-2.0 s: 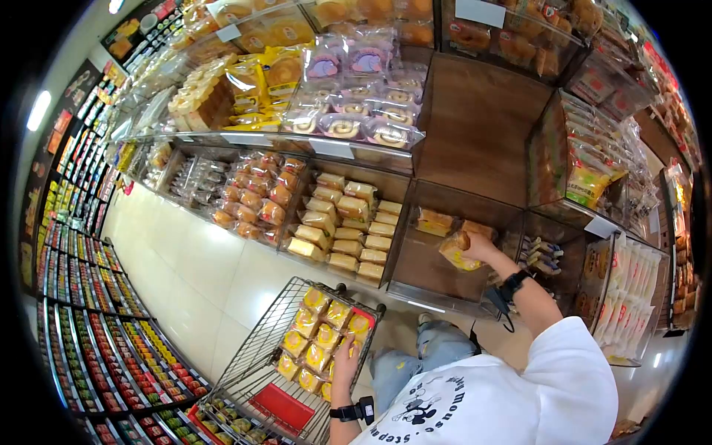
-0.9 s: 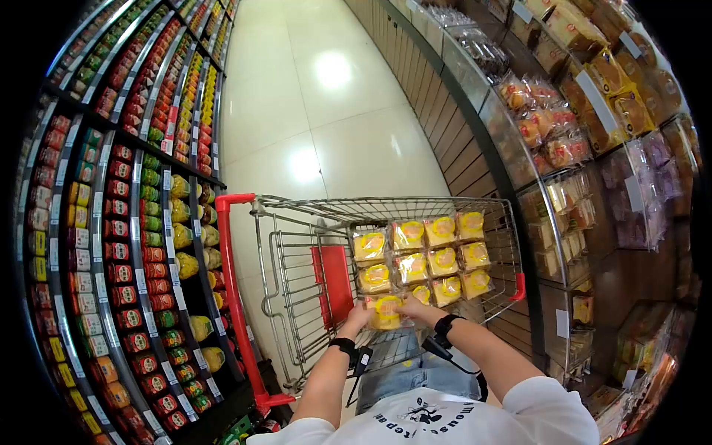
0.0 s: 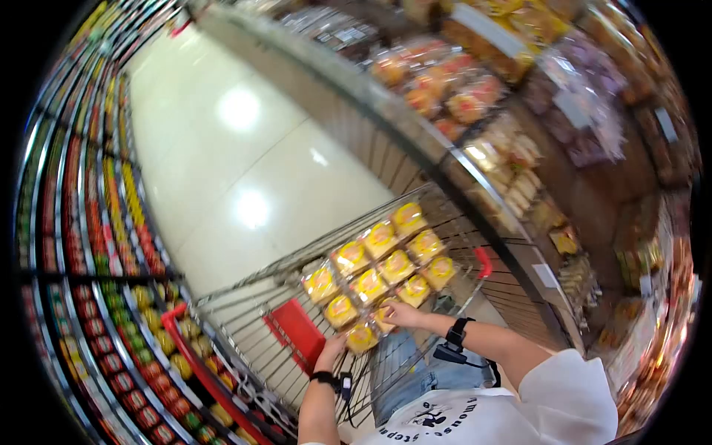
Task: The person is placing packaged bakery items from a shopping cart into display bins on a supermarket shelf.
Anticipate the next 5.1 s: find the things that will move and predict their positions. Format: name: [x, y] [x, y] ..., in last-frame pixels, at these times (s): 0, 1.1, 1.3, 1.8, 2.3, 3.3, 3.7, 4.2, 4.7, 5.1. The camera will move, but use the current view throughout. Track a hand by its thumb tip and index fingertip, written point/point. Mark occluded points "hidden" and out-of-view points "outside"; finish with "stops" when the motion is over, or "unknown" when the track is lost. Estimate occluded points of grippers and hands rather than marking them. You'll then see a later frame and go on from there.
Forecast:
yellow-label wrapped toast pack: hidden [554, 213] [554, 212] [576, 216] [487, 287] [338, 311] stops
left hand: [345, 333]/[349, 333] [530, 276]/[525, 268] [518, 284]/[512, 276] [527, 279]/[521, 271] [484, 302]/[467, 285] [340, 325]/[324, 320] [343, 327]/[331, 319] [381, 302]/[377, 294] [504, 285]/[500, 273] [539, 295]/[533, 282]
right hand: [383, 321]/[383, 307] [571, 226]/[573, 220] [572, 220]/[572, 220] [598, 217]/[599, 217] [526, 255]/[519, 247] [348, 309]/[352, 292] [350, 306]/[352, 294] [486, 267]/[482, 260] [578, 246]/[579, 238] [592, 251]/[590, 246]

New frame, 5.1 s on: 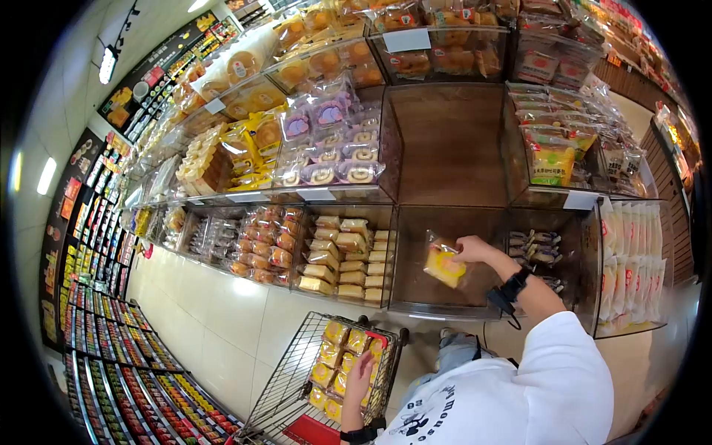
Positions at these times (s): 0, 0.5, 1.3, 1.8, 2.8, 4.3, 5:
yellow-label wrapped toast pack: [445, 264] [344, 402] outside outside [424, 258] [429, 242] [428, 241]
left hand: [371, 364]/[368, 353] [333, 435]/[311, 416] outside outside [397, 280]/[398, 273] [402, 302]/[403, 293] [341, 441]/[337, 436]
right hand: [453, 263]/[458, 252] [336, 396]/[326, 372] outside outside [451, 238]/[444, 240] [451, 246]/[453, 244] [354, 361]/[354, 358]

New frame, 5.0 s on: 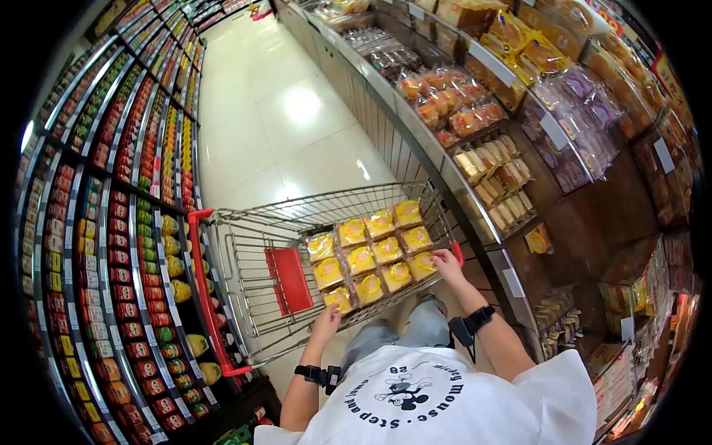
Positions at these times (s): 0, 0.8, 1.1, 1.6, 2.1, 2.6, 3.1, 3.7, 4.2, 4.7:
yellow-label wrapped toast pack: [415, 239] [415, 240] [415, 241] [392, 230] [352, 276] [355, 344] [426, 365] [551, 283] [545, 257] [537, 241]
left hand: [340, 314]/[338, 306] [358, 282]/[357, 281] [364, 275]/[364, 274] [358, 253]/[361, 255] [309, 282]/[320, 293] [345, 396]/[338, 395] [400, 408]/[388, 399] [526, 269]/[521, 276] [544, 242]/[541, 246] [536, 241]/[534, 224]
right hand: [436, 257]/[435, 254] [424, 243]/[430, 244] [428, 242]/[430, 245] [406, 242]/[410, 241] [387, 293]/[391, 288] [392, 320]/[400, 322] [488, 345]/[476, 353] [579, 291]/[574, 292] [552, 270]/[546, 273] [542, 255]/[536, 258]

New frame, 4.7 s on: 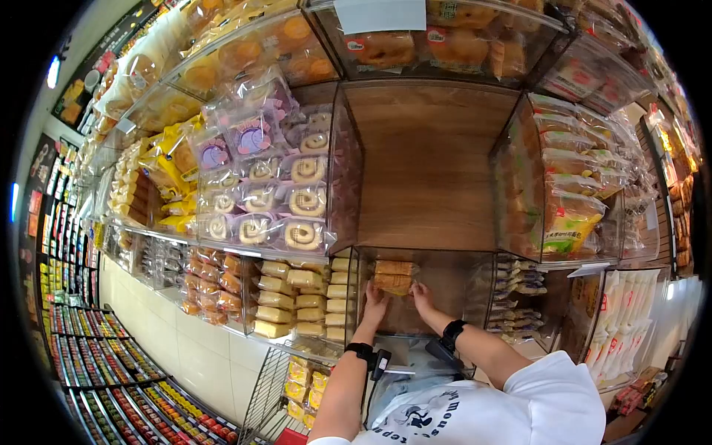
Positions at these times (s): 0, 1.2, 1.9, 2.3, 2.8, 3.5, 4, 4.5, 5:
yellow-label wrapped toast pack: [327, 359] [327, 359] [321, 361] [289, 389] [324, 413] outside outside [397, 345] [398, 306]
left hand: [386, 297]/[370, 280] [310, 395]/[313, 389] [307, 426]/[309, 422] [276, 409]/[288, 410] [300, 427]/[328, 432] outside outside [365, 340]/[369, 344] [384, 310]/[379, 303]
right hand: [414, 282]/[411, 291] [301, 384]/[296, 379] [310, 354]/[311, 358] [297, 386]/[298, 386] [341, 414]/[347, 411] outside/[458, 440] outside/[472, 438] [434, 339]/[439, 346] [424, 303]/[420, 313]

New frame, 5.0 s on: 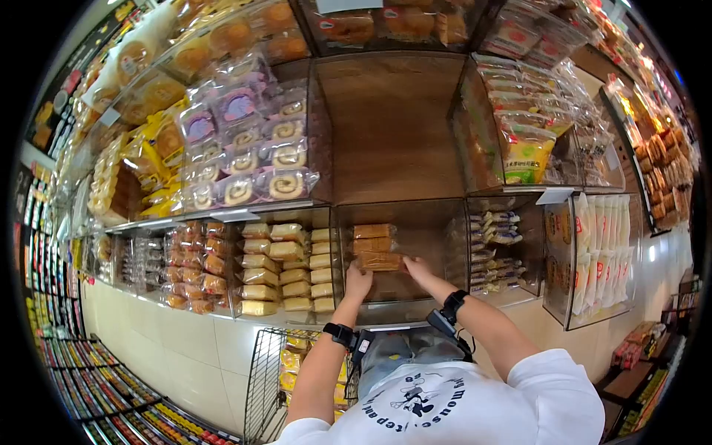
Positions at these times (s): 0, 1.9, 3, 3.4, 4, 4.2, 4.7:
yellow-label wrapped toast pack: [337, 351] [337, 351] [326, 352] [300, 373] [283, 421] [322, 440] outside
left hand: [368, 267]/[362, 262] outside [320, 429]/[319, 426] [312, 406]/[318, 404] [313, 403]/[326, 404] [335, 407]/[351, 402] [424, 400]/[432, 389]
right hand: [405, 256]/[403, 267] [358, 322]/[356, 323] [332, 360]/[328, 353] [319, 380]/[316, 378] [334, 418]/[324, 419] [354, 395]/[351, 387] [455, 341]/[459, 336]

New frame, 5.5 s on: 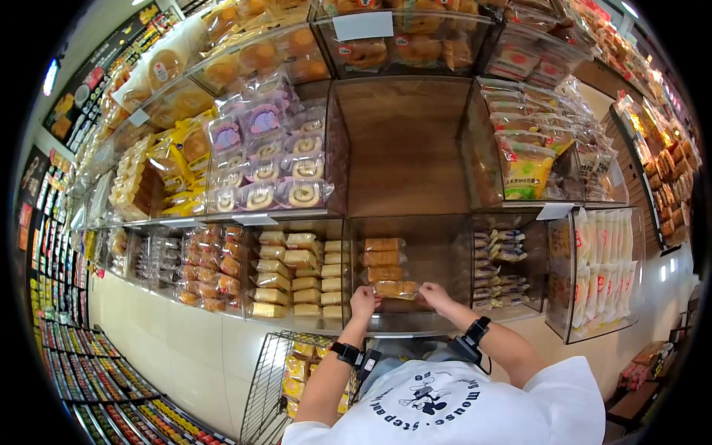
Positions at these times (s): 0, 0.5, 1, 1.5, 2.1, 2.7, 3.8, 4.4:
yellow-label wrapped toast pack: [394, 289] [378, 278] [380, 271] [389, 285] [391, 280] [419, 386] hidden hidden
left hand: [372, 288]/[373, 291] [378, 287]/[378, 288] [370, 280]/[373, 280] [375, 283]/[379, 286] [376, 275]/[382, 275] [366, 364]/[364, 354] [297, 435]/[299, 430] [301, 433]/[304, 430]
right hand: [419, 288]/[419, 294] [403, 289]/[403, 293] [399, 281]/[395, 280] [399, 290]/[394, 293] [407, 289]/[401, 283] outside [283, 379]/[285, 374] [295, 368]/[296, 365]

